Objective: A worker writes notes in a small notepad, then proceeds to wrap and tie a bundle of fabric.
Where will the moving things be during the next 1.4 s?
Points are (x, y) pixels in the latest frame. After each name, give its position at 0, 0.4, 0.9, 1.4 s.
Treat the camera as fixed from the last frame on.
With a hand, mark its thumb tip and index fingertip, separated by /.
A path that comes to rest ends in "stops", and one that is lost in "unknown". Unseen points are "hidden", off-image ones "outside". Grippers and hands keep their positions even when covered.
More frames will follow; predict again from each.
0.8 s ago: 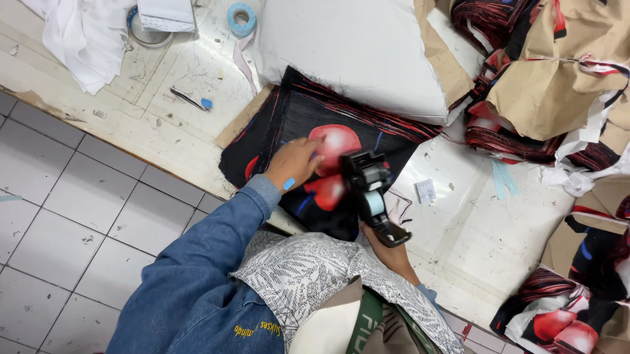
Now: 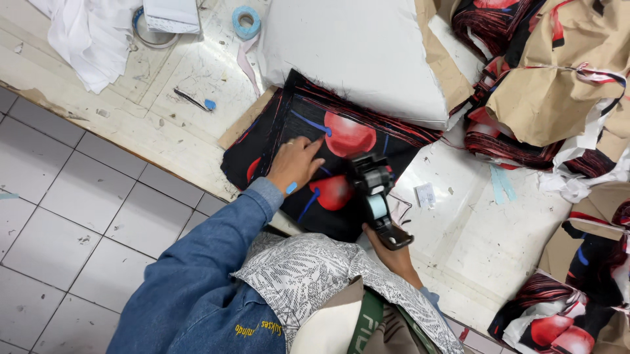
black handheld label gun: (375, 197) (373, 197) (404, 192) (378, 192)
left hand: (325, 169)/(326, 155) (316, 165)/(316, 150) (332, 176)/(327, 174) (326, 165)/(325, 157)

